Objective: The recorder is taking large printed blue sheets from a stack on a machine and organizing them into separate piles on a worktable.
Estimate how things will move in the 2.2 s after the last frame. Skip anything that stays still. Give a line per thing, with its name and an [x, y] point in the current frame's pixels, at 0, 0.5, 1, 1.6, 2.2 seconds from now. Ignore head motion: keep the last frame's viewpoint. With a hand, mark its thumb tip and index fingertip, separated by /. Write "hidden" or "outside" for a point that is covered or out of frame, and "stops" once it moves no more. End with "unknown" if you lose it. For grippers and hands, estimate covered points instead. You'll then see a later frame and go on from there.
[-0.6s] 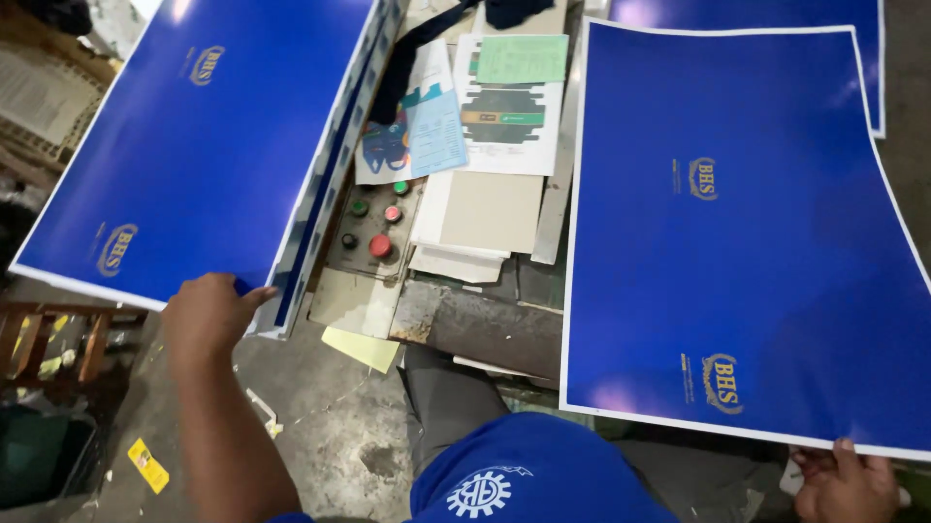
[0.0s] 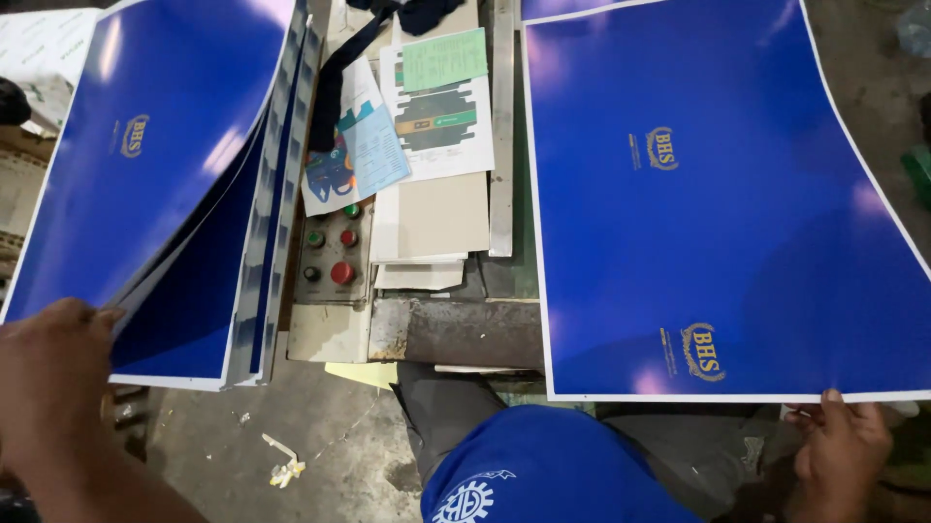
large blue printed sheet: [706, 203] [703, 178] [650, 90] stops
large blue printed sheet: [145, 145] [193, 228] [337, 236] [545, 203] [663, 187]
left hand: [138, 336]/[127, 353] [331, 277]/[315, 284] [525, 301]/[522, 283] [545, 296]/[539, 271] [223, 333]/[191, 338]
right hand: [828, 394]/[831, 386] [776, 335]/[780, 323] [678, 318]/[682, 298] [675, 356]/[675, 349] [801, 365]/[809, 346]

